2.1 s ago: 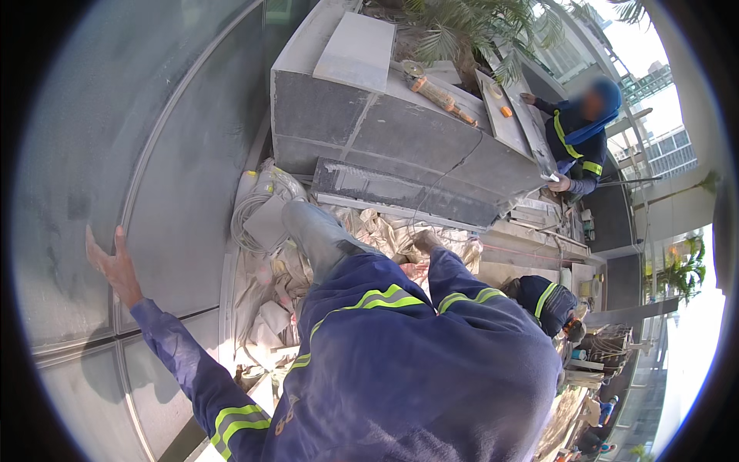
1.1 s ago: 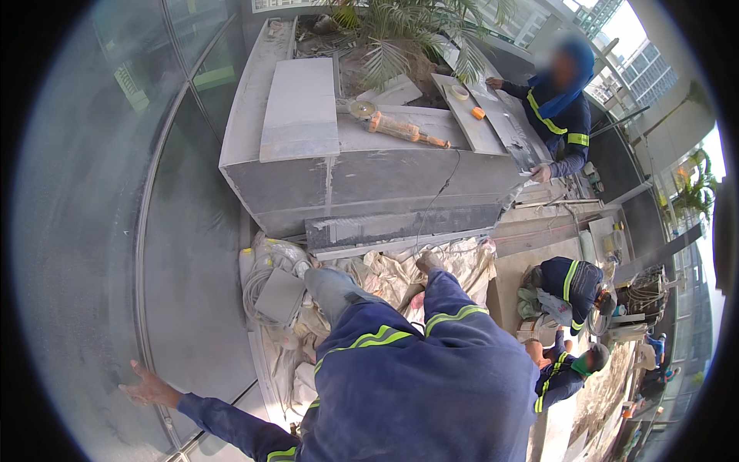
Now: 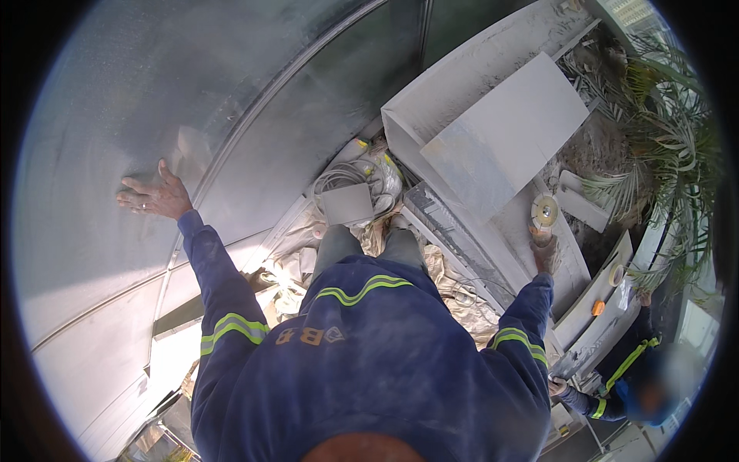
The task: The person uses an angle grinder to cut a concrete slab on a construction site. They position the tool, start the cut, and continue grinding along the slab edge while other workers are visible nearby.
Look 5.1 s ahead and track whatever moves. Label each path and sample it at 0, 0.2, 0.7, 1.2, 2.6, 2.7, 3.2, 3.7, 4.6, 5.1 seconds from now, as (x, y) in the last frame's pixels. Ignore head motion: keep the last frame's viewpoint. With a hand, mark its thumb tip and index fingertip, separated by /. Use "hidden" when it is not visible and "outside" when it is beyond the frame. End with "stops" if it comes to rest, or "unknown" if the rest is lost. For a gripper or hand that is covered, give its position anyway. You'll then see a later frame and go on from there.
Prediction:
orange angle grinder: (543, 234) (545, 233) (557, 240) (520, 176) (487, 99) (480, 90) (505, 78) (503, 68) (504, 59) (504, 59)
grinder power cord: hidden hidden hidden (467, 286) (434, 207) (430, 189) (445, 159) (451, 145) (463, 116) (390, 166)
left hand: (164, 157)/(123, 179) (172, 153)/(127, 174) (169, 152)/(129, 168) (171, 155)/(133, 173) (365, 89)/(360, 78) (399, 86)/(393, 77) (457, 91)/(450, 89) (446, 84)/(439, 81) (450, 82)/(447, 71) (449, 88)/(446, 74)
right hand: (530, 243)/(549, 235) (532, 244)/(549, 240) (553, 224)/(555, 224) (523, 155)/(521, 155) (483, 79)/(482, 83) (475, 69)/(475, 75) (499, 66)/(508, 80) (496, 58)/(510, 75) (433, 100)/(435, 109) (420, 204)/(423, 210)

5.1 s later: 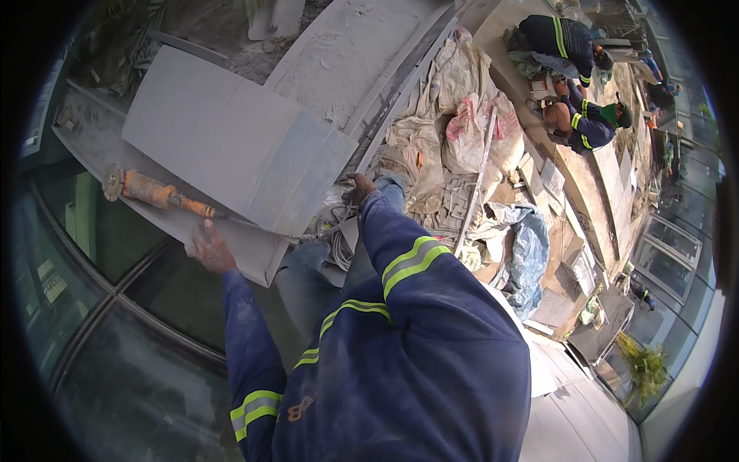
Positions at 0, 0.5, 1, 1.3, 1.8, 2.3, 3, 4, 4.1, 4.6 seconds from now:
grinder power cord: (314, 229) (412, 154) (428, 142) (442, 145) (433, 124) (366, 163) (409, 125) (432, 198) (423, 210) (352, 209)
left hand: (210, 220)/(198, 225) (215, 222)/(199, 227) (212, 221)/(197, 224) (214, 214)/(199, 220) (213, 219)/(199, 221) (338, 142)/(347, 145) (468, 113)/(452, 122) (403, 282)/(384, 281) (386, 295)/(374, 290) (350, 304)/(343, 303)
right hand: (342, 181)/(346, 172) (472, 109)/(461, 110) (598, 133)/(579, 111) (647, 180)/(633, 137) (600, 116)/(592, 92) (429, 158)/(409, 157) (470, 108)/(465, 111) (512, 85)/(491, 72) (516, 82)/(494, 70) (340, 44)/(335, 43)

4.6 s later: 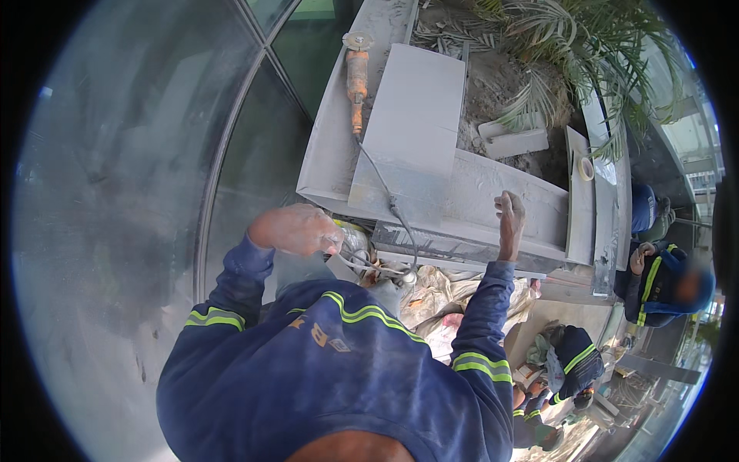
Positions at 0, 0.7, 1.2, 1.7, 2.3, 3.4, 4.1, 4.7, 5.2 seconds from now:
grinder power cord: (406, 237) (412, 221) (373, 177) stops
left hand: (336, 253)/(329, 249) (352, 273)/(353, 271) (327, 95)/(326, 98) (350, 100)/(339, 97) (347, 102)/(338, 99) (356, 100)/(346, 99) (354, 99)/(344, 98) (347, 103)/(337, 100) (342, 100)/(333, 98)
right hand: (507, 195)/(504, 192) (439, 109)/(458, 106) (437, 117)/(459, 116) (435, 120)/(457, 118) (435, 125)/(456, 123) (443, 122)/(465, 123) (443, 123)/(465, 122) (434, 125)/(456, 121) (429, 122)/(451, 119)

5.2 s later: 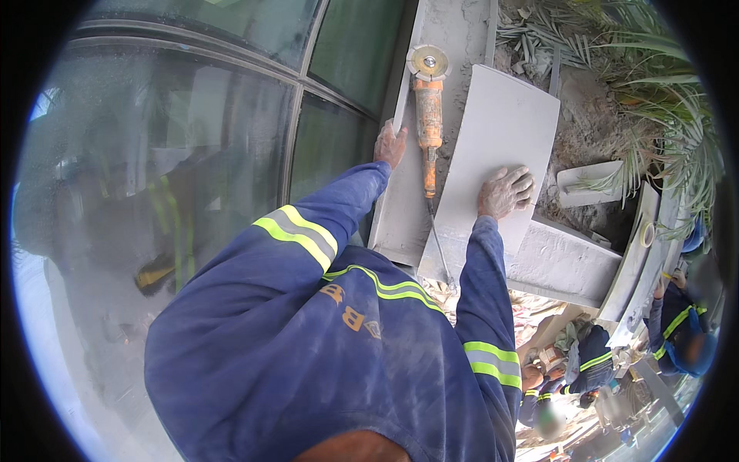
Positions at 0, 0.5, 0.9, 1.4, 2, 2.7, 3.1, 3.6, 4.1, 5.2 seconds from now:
wooden-handled mallet: hidden outside outside outside outside outside (476, 3) stops
left hand: (404, 128)/(392, 120) (400, 128)/(386, 119) (400, 128)/(387, 120) (369, 36)/(371, 35) outside (484, 15)/(477, 6) outside/(454, 2) (403, 101)/(403, 107) (417, 123)/(416, 131) (395, 126)/(388, 132)
right hand: (502, 169)/(526, 168) (500, 167)/(523, 167) (498, 168)/(522, 168) (502, 186)/(525, 183) (497, 208)/(518, 203) (503, 197)/(528, 192) (505, 178)/(526, 175) (420, 171)/(444, 162) (405, 168)/(419, 167) (411, 172)/(424, 172)

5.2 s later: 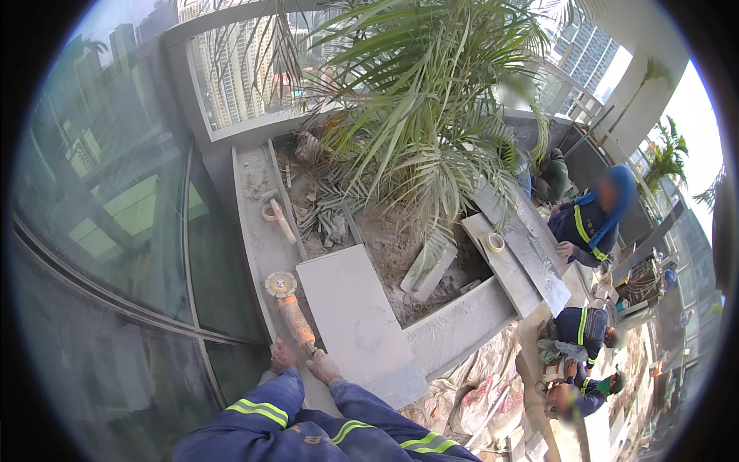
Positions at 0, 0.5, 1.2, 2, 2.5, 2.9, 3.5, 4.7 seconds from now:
orange angle grinder: (294, 319) (290, 313) (295, 310) (274, 288) (229, 210) (229, 199) (233, 207) (250, 206)
left hand: (279, 338)/(278, 345) (278, 333)/(274, 339) (287, 337)/(281, 340) (277, 298)/(290, 301) (236, 209)/(242, 210) (242, 201)/(242, 201) (246, 207)/(246, 209) (259, 214)/(266, 217)
right hand: (308, 362)/(318, 357) (308, 356)/(314, 352) (307, 352)/(314, 348) (300, 340)/(309, 342) (251, 268)/(264, 258) (250, 253)/(265, 231) (251, 246)/(261, 237) (260, 254)/(264, 254)

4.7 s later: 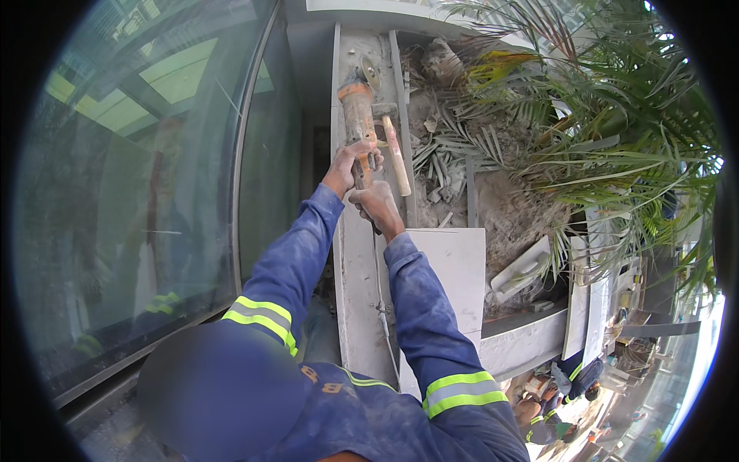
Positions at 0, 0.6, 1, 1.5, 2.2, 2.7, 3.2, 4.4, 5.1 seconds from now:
orange angle grinder: (360, 125) (376, 137) (357, 129) (346, 116) (368, 104) (368, 118) (370, 89) (321, 62) (316, 60)
grinder power cord: (382, 310) (382, 310) (382, 310) (382, 310) (395, 320) (429, 339) (508, 274) hidden hidden
left hand: (369, 139)/(374, 142) (384, 151)/(391, 159) (366, 145)/(368, 151) (352, 122)/(355, 128) (367, 101)/(375, 111) (373, 120)/(387, 130) (360, 98)/(372, 110) (327, 69)/(329, 72) (321, 66)/(324, 70)
right hand: (352, 197)/(358, 199) (373, 213)/(375, 215) (367, 220)/(374, 211) (408, 286)/(418, 274) (403, 407)/(395, 406) (476, 427)/(469, 434) (644, 372)/(644, 374) (313, 111)/(328, 105) (309, 107)/(325, 101)

